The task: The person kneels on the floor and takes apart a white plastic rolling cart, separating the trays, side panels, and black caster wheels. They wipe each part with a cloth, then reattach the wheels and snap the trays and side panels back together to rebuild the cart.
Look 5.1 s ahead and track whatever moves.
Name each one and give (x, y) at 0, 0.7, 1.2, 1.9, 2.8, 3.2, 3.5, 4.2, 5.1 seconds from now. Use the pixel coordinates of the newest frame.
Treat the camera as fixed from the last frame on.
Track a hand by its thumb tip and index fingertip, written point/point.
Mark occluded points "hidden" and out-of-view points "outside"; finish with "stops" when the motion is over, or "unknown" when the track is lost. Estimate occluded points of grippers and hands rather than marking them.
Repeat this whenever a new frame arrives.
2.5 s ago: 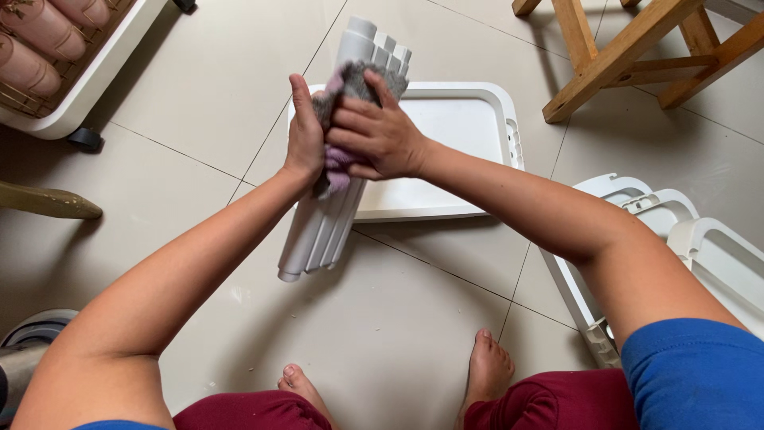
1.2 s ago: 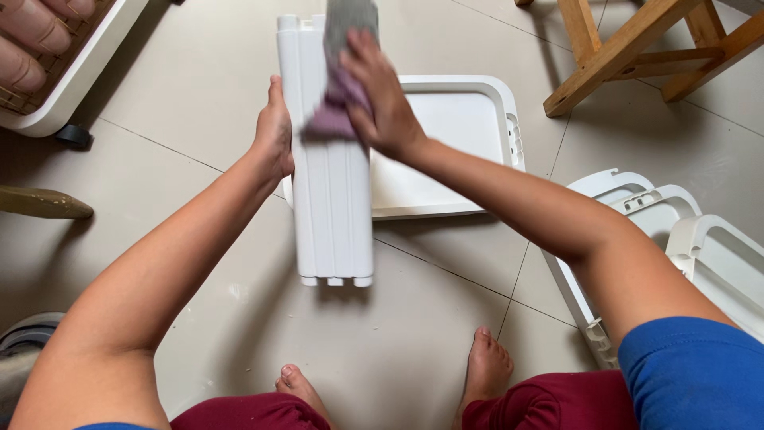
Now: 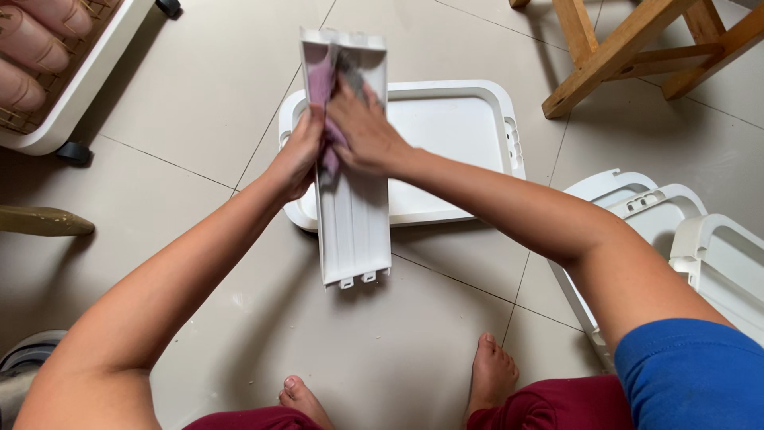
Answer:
white ribbed side panel: (351, 173) (315, 101) (293, 117) (206, 91) (241, 82) (247, 97) (233, 101) (339, 126) (339, 126)
white ribbed side panel: hidden hidden hidden hidden hidden hidden hidden outside (740, 184)
purple and grey cloth: (328, 102) (333, 221) (354, 255) (367, 255) (313, 225) (312, 223) (311, 231) (619, 165) (628, 235)
left hand: (316, 102)/(338, 116) (265, 71)/(291, 67) (237, 77)/(263, 75) (172, 65)/(147, 62) (256, 90)/(185, 71) (227, 81)/(220, 23) (201, 90)/(190, 26) (400, 178)/(408, 174) (577, 188)/(584, 203)
right hand: (335, 142)/(328, 99) (348, 249)/(329, 227) (371, 276)/(347, 239) (372, 267)/(366, 251) (290, 194)/(290, 160) (290, 200)/(287, 175) (291, 213)/(289, 174) (637, 149)/(636, 151) (613, 269)/(619, 234)

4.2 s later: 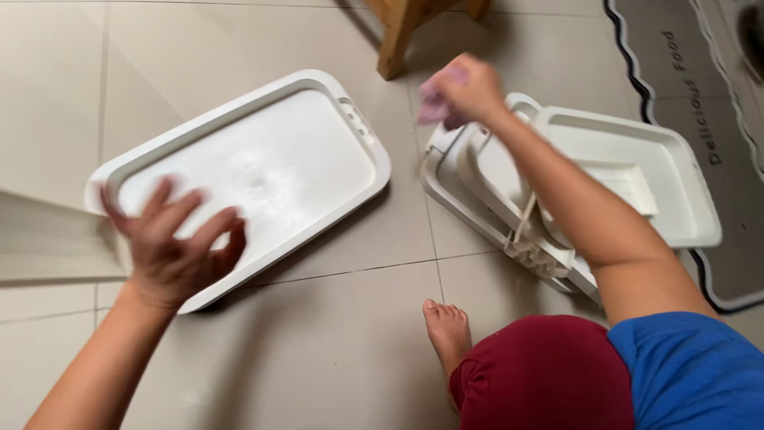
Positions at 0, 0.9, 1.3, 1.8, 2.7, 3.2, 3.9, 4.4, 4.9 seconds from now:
white ribbed side panel: (609, 189) (511, 81) (369, 153) (410, 183) (352, 143) (358, 123) (331, 137) (345, 122) (380, 198)
purple and grey cloth: (439, 102) (465, 161) (381, 215) (380, 132) (371, 204) (366, 241) (417, 229) (401, 194) (356, 125)
left hand: (231, 220)/(229, 215) (409, 141)/(430, 148) (350, 164)/(349, 151) (386, 186)/(379, 167) (338, 168)/(324, 152) (336, 153)/(317, 132) (302, 154)/(297, 139) (369, 165)/(340, 138) (352, 207)/(394, 187)
right hand: (443, 82)/(446, 84) (472, 194)/(455, 165) (400, 249)/(379, 213) (383, 135)/(372, 98) (382, 220)/(377, 207) (369, 264)/(359, 251) (403, 176)/(383, 179) (386, 217)/(389, 187) (358, 152)/(356, 134)

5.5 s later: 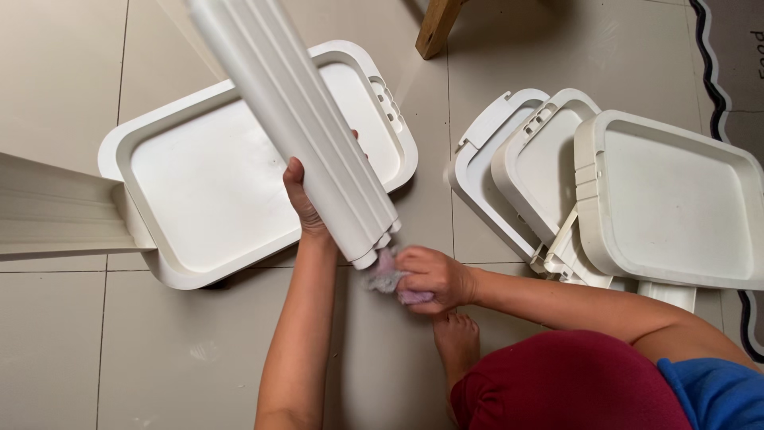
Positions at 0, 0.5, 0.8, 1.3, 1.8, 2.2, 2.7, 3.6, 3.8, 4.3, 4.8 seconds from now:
white ribbed side panel: (304, 131) (323, 78) (480, 60) (478, 38) (456, 42) (406, 51) (449, 51) (416, 55) (433, 53) (493, 101) (479, 73)
purple and grey cloth: (394, 278) (433, 218) (442, 212) (424, 145) (412, 156) (413, 160) (421, 157) (427, 146) (440, 159) (465, 194) (464, 222)
white base tray with wheels: (245, 167) (245, 167) (245, 167) (245, 167) (245, 167) (245, 167) (245, 167) (245, 167) (251, 184) (286, 204) (289, 196)
left hand: (292, 163)/(339, 129) (401, 117)/(319, 73) (479, 168)/(434, 90) (391, 154)/(379, 139) (405, 151)/(409, 125) (405, 155)/(407, 133) (397, 157)/(398, 121) (405, 160)/(396, 123) (412, 171)/(403, 133) (419, 146)/(406, 150) (409, 124)/(399, 133)
right hand: (403, 300)/(403, 288) (407, 205)/(428, 160) (432, 185)/(451, 190) (442, 109)/(445, 110) (412, 122)/(430, 106) (404, 122)/(420, 111) (413, 114)/(425, 105) (403, 115)/(422, 101) (416, 135)/(432, 124) (448, 134)/(448, 140) (437, 185)/(444, 181)

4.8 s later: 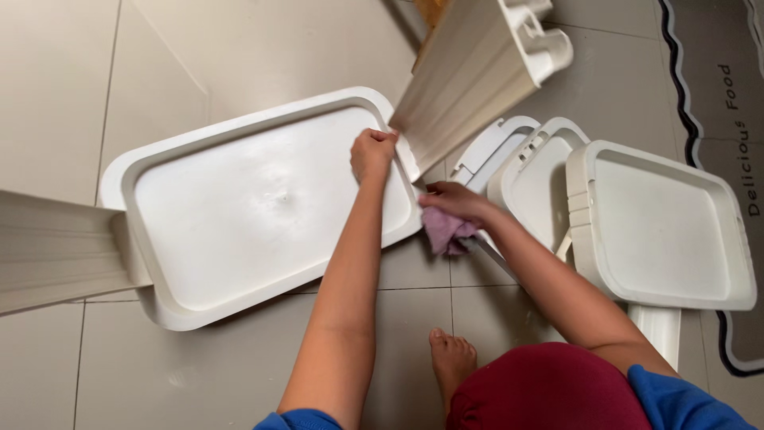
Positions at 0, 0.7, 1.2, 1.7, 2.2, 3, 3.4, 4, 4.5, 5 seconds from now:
purple and grey cloth: (446, 229) (492, 176) (581, 208) (494, 242) (420, 193) (441, 187) (419, 164) (540, 94) (606, 174) (533, 110)
white base tray with wheels: (269, 205) (274, 181) (249, 187) stops
white plastic shelf tray: (663, 225) (663, 225) (665, 232) (599, 201) (532, 206) (523, 213) (523, 213) (510, 205) (514, 201) (509, 206)
left hand: (393, 131)/(383, 140) (409, 171)/(395, 158) (429, 178)/(425, 161) (498, 184)/(478, 165) (414, 221)/(397, 191) (390, 203)/(390, 200) (385, 199)/(387, 193) (375, 193)/(380, 186) stops
right hand: (421, 193)/(426, 188) (509, 137)/(509, 143) (560, 234)/(597, 211) (489, 269)/(516, 242) (424, 211)/(410, 193) (453, 183)/(451, 180) (422, 183)/(401, 161) (550, 106)/(555, 77) (598, 188)/(622, 185) (527, 121)/(538, 109)

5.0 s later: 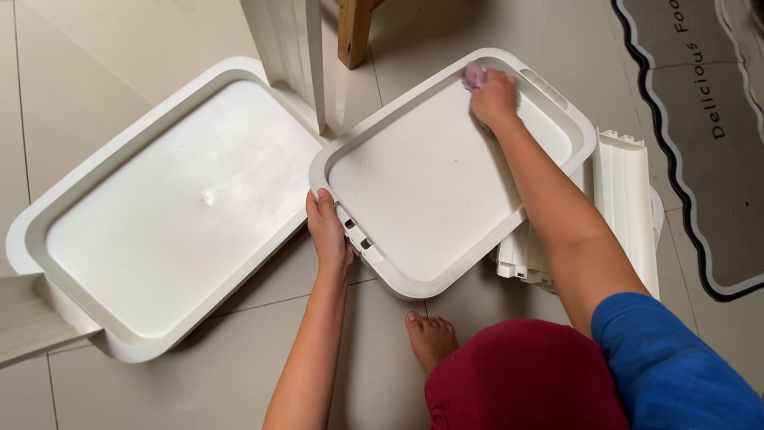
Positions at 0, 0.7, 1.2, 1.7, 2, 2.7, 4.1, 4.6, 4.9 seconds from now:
purple and grey cloth: (475, 78) (355, 211) (480, 207) (387, 224) (445, 111) (401, 134) (414, 193) (433, 217) (378, 189)
white plastic shelf tray: (448, 173) (459, 168) (454, 157) (397, 120) (336, 127) (348, 126) (306, 307) (300, 285) (244, 279)
left hand: (323, 190)/(331, 182) (279, 210)/(329, 175) (341, 185)/(333, 193) (303, 199)/(284, 175) (282, 210)/(247, 182) (299, 218)/(264, 192) outside (175, 417)/(141, 403) (76, 388)/(95, 351)
right hand: (472, 90)/(480, 76) (344, 233)/(343, 204) (477, 212)/(457, 207) (386, 260)/(364, 242) (436, 143)/(422, 143) (406, 151)/(410, 144) (441, 189)/(426, 172) (451, 139)/(432, 152) (417, 113)/(410, 113)

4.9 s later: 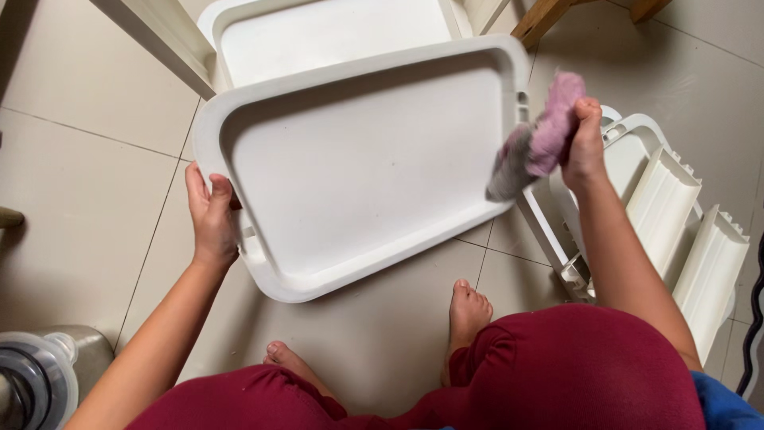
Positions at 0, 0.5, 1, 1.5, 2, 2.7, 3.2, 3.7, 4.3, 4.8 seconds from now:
purple and grey cloth: (540, 137) (345, 131) (440, 169) (443, 158) (318, 219) (612, 145) (592, 176) stops
white plastic shelf tray: (364, 165) (358, 154) (345, 164) (350, 142) (351, 130) (374, 169) (405, 113) outside outside outside
left hand: (216, 176)/(222, 161) (215, 159)/(226, 153) (206, 170)/(221, 161) (204, 160)/(223, 153) (206, 154)/(222, 146) (214, 155)/(237, 147) (148, 143)/(162, 108) outside outside outside
right hand: (576, 97)/(565, 96) (326, 175)/(302, 166) (429, 205)/(433, 200) (444, 182)/(457, 188) (309, 283)/(285, 272) (625, 145)/(628, 147) (606, 127)/(626, 83) outside outside outside

